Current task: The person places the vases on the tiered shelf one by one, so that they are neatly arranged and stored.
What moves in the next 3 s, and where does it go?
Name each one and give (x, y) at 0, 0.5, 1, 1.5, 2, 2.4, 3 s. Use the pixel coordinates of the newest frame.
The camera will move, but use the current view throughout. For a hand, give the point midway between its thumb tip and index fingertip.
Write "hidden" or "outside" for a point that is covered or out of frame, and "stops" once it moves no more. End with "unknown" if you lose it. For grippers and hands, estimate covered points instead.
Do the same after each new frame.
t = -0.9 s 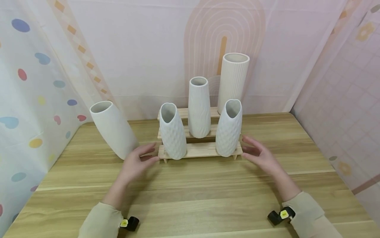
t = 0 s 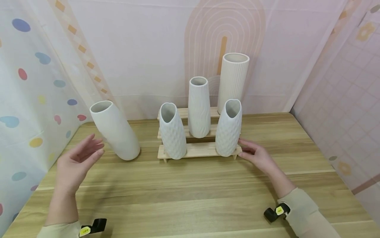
smooth white ceramic vase: (116, 130) (116, 130) (115, 130) (115, 130) (116, 130) (115, 120) (116, 90)
left hand: (92, 143) (93, 131) (105, 126) (108, 124) (109, 123) (108, 115) (112, 86)

